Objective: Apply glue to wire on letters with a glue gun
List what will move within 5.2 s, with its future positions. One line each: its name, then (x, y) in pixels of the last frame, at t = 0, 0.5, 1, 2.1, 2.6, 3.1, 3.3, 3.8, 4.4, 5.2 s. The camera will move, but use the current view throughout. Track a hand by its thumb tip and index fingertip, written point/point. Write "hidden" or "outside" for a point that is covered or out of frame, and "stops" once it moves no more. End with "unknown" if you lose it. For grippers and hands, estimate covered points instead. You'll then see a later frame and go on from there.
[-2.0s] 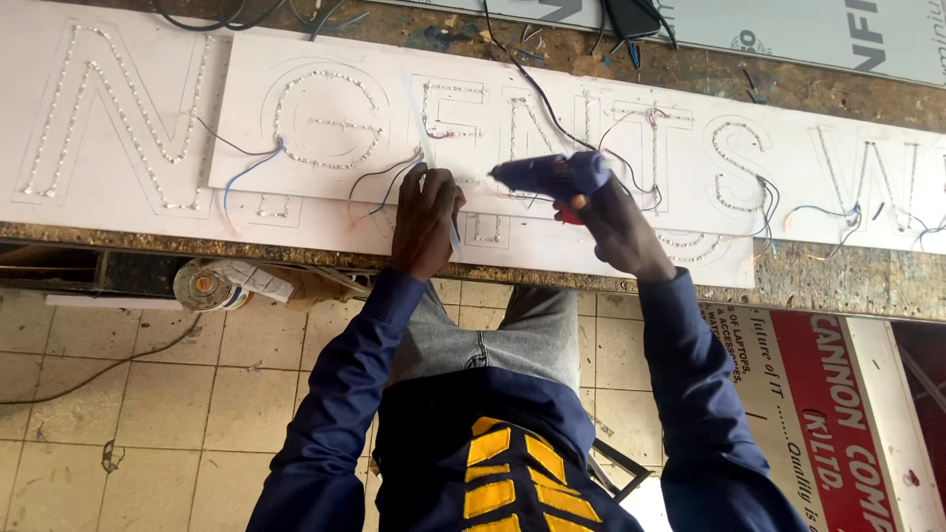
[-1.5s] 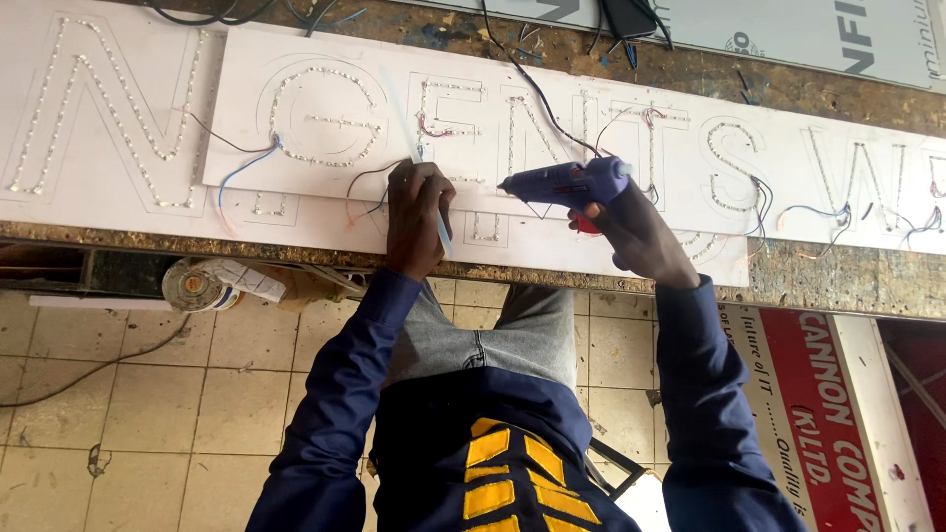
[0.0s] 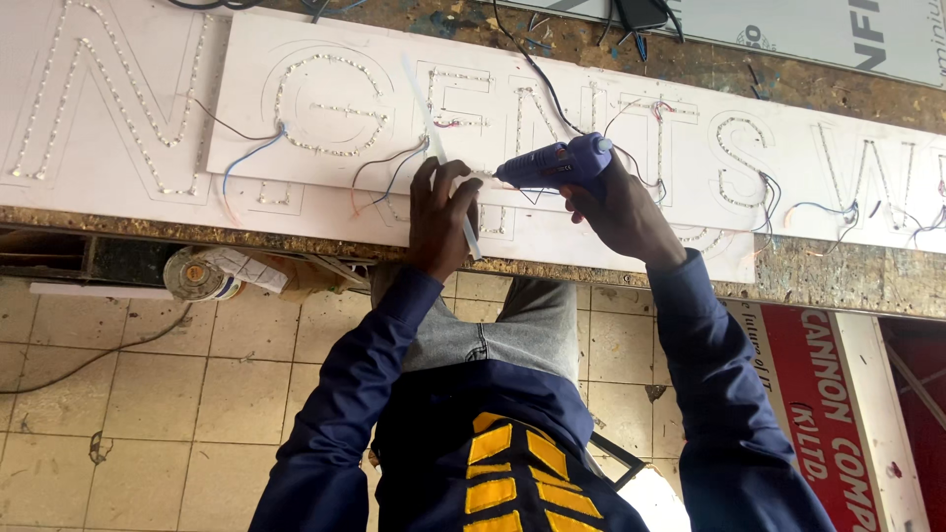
blue hot glue gun: (562, 163) (586, 130) (593, 149) (609, 179) (609, 179) (610, 186) (617, 180) (608, 168) (592, 170) (605, 155)
translucent glue stick: (440, 155) (479, 162) (489, 182) (447, 167) (440, 162) (439, 152) stops
left hand: (470, 192)/(477, 189) (513, 206)/(511, 187) (512, 221)/(511, 214) (477, 200)/(477, 193) (471, 195)/(473, 188) (474, 187)/(471, 166) (476, 189)/(474, 170) (478, 192)/(476, 170) (477, 190)/(473, 173) (479, 193)/(474, 183)
right hand: (565, 193)/(573, 164) (586, 158)/(597, 137) (595, 172)/(602, 151) (610, 207)/(622, 172) (610, 209)/(622, 173) (610, 217)/(623, 182) (615, 212)/(636, 179) (605, 191)/(617, 168) (590, 196)/(602, 167) (597, 183)/(613, 156)

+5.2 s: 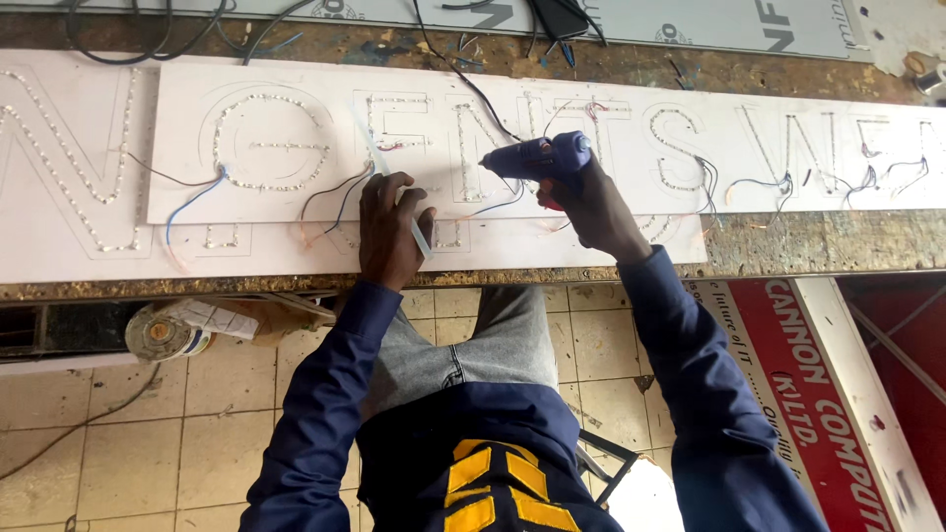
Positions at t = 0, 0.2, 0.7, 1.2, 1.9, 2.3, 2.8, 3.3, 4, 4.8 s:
blue hot glue gun: (541, 157) (532, 147) (527, 144) (520, 143) (589, 142) (569, 150) (558, 141) (554, 139) (600, 155) (607, 185)
right hand: (537, 184)/(549, 157) (530, 171)/(540, 151) (527, 167)/(541, 146) (518, 168)/(534, 143) (590, 160)/(593, 152) (565, 162)/(568, 158) (550, 161)/(566, 154) (550, 162)/(562, 152) (592, 180)/(604, 160) (606, 207)/(614, 186)

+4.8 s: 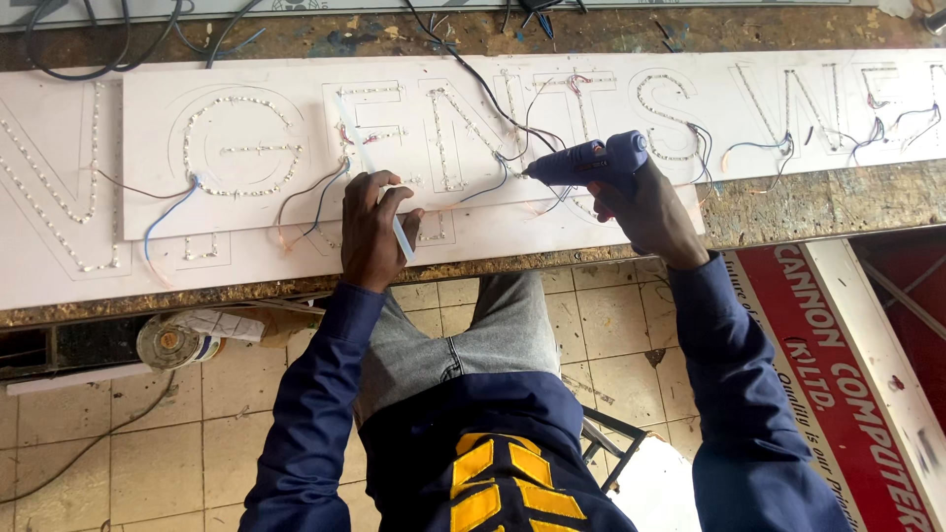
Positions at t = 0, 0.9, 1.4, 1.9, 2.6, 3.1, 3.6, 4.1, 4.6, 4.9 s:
blue hot glue gun: (591, 163) (603, 169) (599, 166) (640, 128) (643, 104) (634, 98) (633, 111) (595, 127) (589, 132) (587, 132)
translucent glue stick: (371, 174) (374, 174) (372, 174) (372, 175) (505, 107) (498, 99) (416, 137) (418, 150) stops
left hand: (417, 208)/(410, 199) (420, 206)/(410, 198) (419, 205)/(409, 198) (419, 206)/(409, 198) (537, 152)/(529, 129) (520, 142)/(518, 137) (459, 183)/(447, 176) stops
right hand: (591, 186)/(599, 163) (602, 193)/(610, 169) (597, 189)/(607, 167) (633, 150)/(642, 128) (642, 124)/(644, 109) (637, 119)/(638, 105) (638, 133)/(634, 113) (592, 146)/(597, 134) (579, 149)/(594, 137) (578, 150)/(593, 138)

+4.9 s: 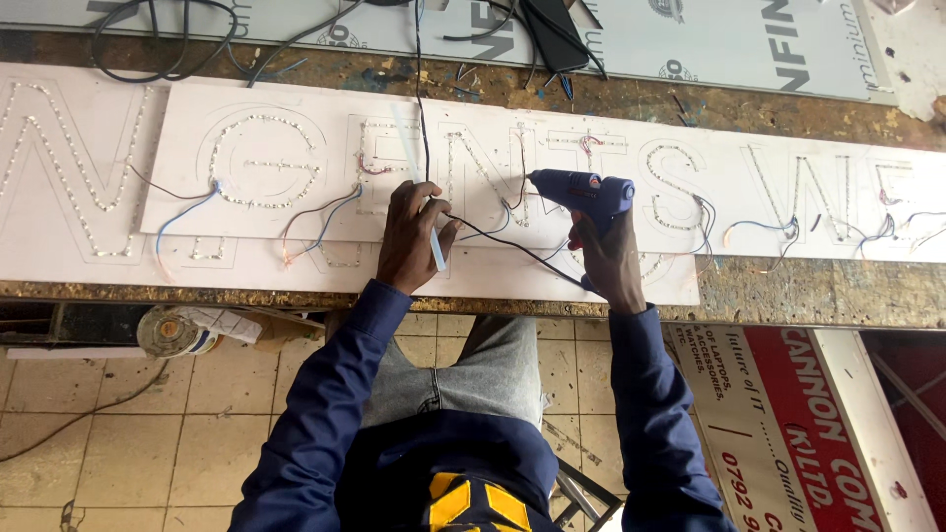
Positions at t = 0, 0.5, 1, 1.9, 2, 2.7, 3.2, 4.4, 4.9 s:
blue hot glue gun: (585, 194) (588, 192) (618, 158) (655, 55) (615, 76) (595, 25) (558, 93) (574, 126) (563, 128)
translucent glue stick: (420, 185) (418, 187) (405, 158) (333, 141) (353, 142) (552, 101) (536, 156) (548, 182) (539, 183)
left hand: (457, 221)/(447, 215) (456, 221)/(447, 216) (458, 191)/(443, 192) (374, 155)/(364, 127) (385, 155)/(375, 126) (454, 181)/(468, 137) (458, 143)/(452, 117) (433, 114)/(458, 92) (437, 123)/(437, 87)
right hand: (573, 209)/(591, 200) (577, 210)/(595, 196) (582, 197)/(604, 167) (622, 107)/(679, 34) (587, 124)/(645, 52) (545, 96)/(558, 58) (530, 145)/(569, 62) (544, 173)/(584, 100) (536, 179)/(571, 106)

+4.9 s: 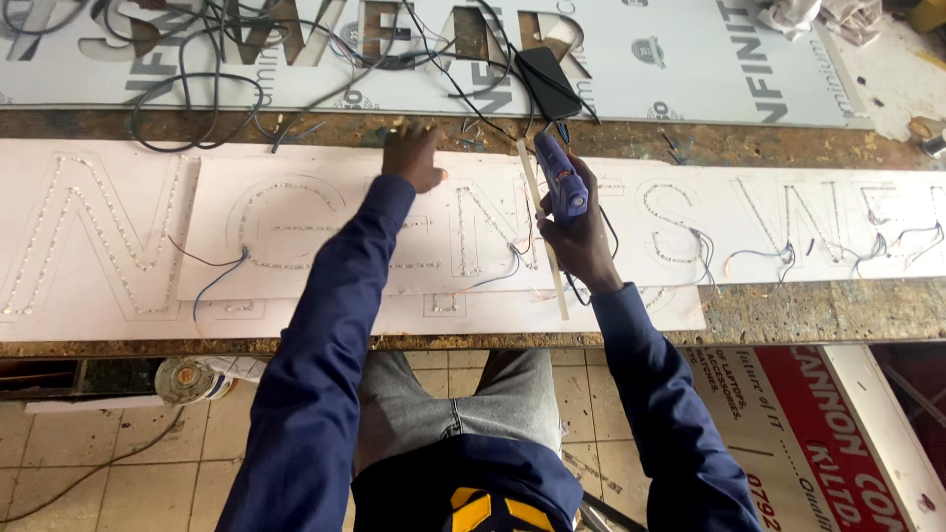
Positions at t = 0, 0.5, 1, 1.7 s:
left hand: (442, 173)/(441, 141) (425, 159)/(432, 148) (437, 149)/(448, 131) (468, 181)/(465, 171)

